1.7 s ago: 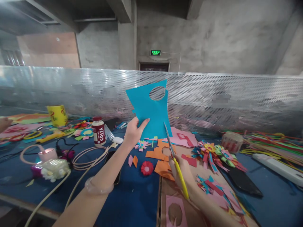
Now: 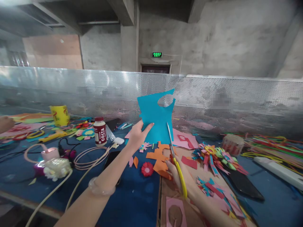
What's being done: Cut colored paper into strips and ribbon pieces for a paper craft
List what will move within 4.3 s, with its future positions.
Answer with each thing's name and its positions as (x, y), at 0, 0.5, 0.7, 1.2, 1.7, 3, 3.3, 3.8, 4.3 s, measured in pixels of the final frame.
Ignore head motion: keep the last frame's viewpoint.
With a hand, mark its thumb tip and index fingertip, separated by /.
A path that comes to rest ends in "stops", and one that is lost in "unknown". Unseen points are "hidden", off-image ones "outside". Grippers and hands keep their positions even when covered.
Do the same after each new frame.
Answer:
left hand: (153, 124)/(153, 124) (156, 125)/(156, 123) (156, 125)/(156, 125) (156, 125)/(157, 125) (157, 125)/(156, 127) (158, 127)/(158, 128) (158, 127)/(159, 127) stops
right hand: (166, 160)/(166, 161) (170, 156)/(168, 157) (173, 156)/(169, 156) (172, 155)/(168, 157) (171, 158)/(168, 156) (171, 155)/(169, 157) (173, 158)/(170, 158) (173, 158)/(171, 159) (171, 155)/(169, 156)

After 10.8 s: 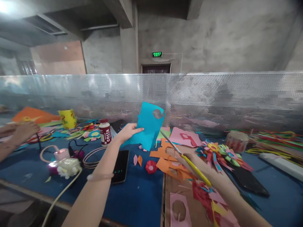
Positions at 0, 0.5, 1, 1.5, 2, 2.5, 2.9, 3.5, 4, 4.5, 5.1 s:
blue paper sheet with a round hole: (149, 125) (153, 132) (155, 135) (155, 135) stops
scissors with yellow and red handles: (184, 157) (188, 160) (189, 161) stops
left hand: (145, 129)/(146, 128) (148, 135)/(150, 135) (147, 138)/(144, 138) (148, 139)/(146, 140) (150, 139)/(147, 140) stops
right hand: (181, 160)/(184, 165) (184, 165)/(188, 169) (183, 166)/(190, 171) stops

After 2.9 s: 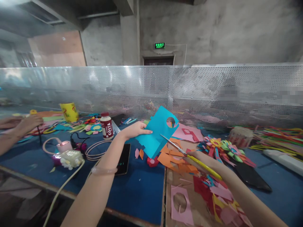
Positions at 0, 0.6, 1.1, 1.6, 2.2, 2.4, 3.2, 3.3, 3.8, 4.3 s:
blue paper sheet with a round hole: (158, 131) (158, 132) (158, 132) (158, 132) (158, 132) (156, 129) (166, 125) (169, 128) (170, 125) (152, 119)
scissors with yellow and red handles: (189, 156) (189, 156) (189, 157) (188, 157) (188, 156) (188, 156) (193, 154) (195, 158) stops
narrow blue paper strip: hidden hidden hidden hidden hidden hidden hidden hidden (192, 158) (161, 157)
left hand: (152, 133)/(149, 136) (152, 133)/(149, 136) (152, 134)/(148, 136) (152, 134)/(148, 136) (152, 134)/(147, 136) (151, 132)/(149, 133) (162, 127)/(164, 125) (166, 129)/(168, 128) (165, 128)/(167, 128) (149, 122)/(150, 123)
right hand: (183, 159)/(188, 165) (183, 159)/(190, 165) (183, 159)/(192, 165) (184, 159)/(192, 165) (183, 159)/(189, 165) (184, 159)/(188, 163) (192, 148)/(194, 153) (191, 142)/(188, 143) (192, 141)/(191, 145) (161, 153)/(164, 155)

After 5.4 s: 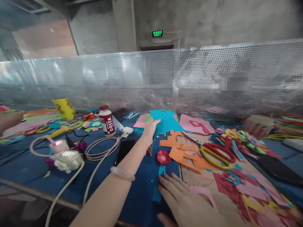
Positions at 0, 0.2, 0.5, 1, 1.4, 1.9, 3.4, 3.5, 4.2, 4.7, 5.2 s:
blue paper sheet with a round hole: (164, 122) (164, 124) (164, 123) (165, 125) (165, 125) (165, 124) (167, 127) stops
narrow blue paper strip: (159, 183) (160, 184) (160, 181) (160, 181) (160, 183) (160, 182) (160, 182) (160, 182) (161, 190) (176, 158) (180, 149)
right hand: (157, 213)/(156, 187) (160, 218)/(159, 195) (164, 212)/(157, 203) (165, 210)/(155, 201) (168, 222)/(155, 209) (173, 223)/(158, 218) unknown

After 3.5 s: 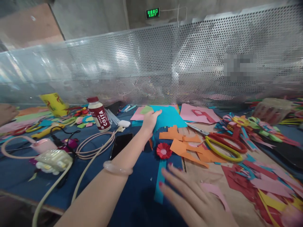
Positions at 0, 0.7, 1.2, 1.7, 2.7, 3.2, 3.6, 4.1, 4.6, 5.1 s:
blue paper sheet with a round hole: (167, 118) (169, 119) (168, 119) (168, 118) (162, 115) (159, 114) (160, 113) (162, 116) stops
narrow blue paper strip: (160, 180) (161, 191) (178, 153) (182, 142) (153, 139) (151, 140) (160, 131) (178, 194) (182, 198) (162, 182)
right hand: (171, 224)/(160, 189) (157, 223)/(162, 163) (173, 164)/(165, 145) (179, 152)/(173, 139) (155, 149)/(156, 142) (155, 150)/(155, 144) (162, 139)/(160, 133) outside/(168, 171) outside/(173, 209) (172, 215)/(154, 187)

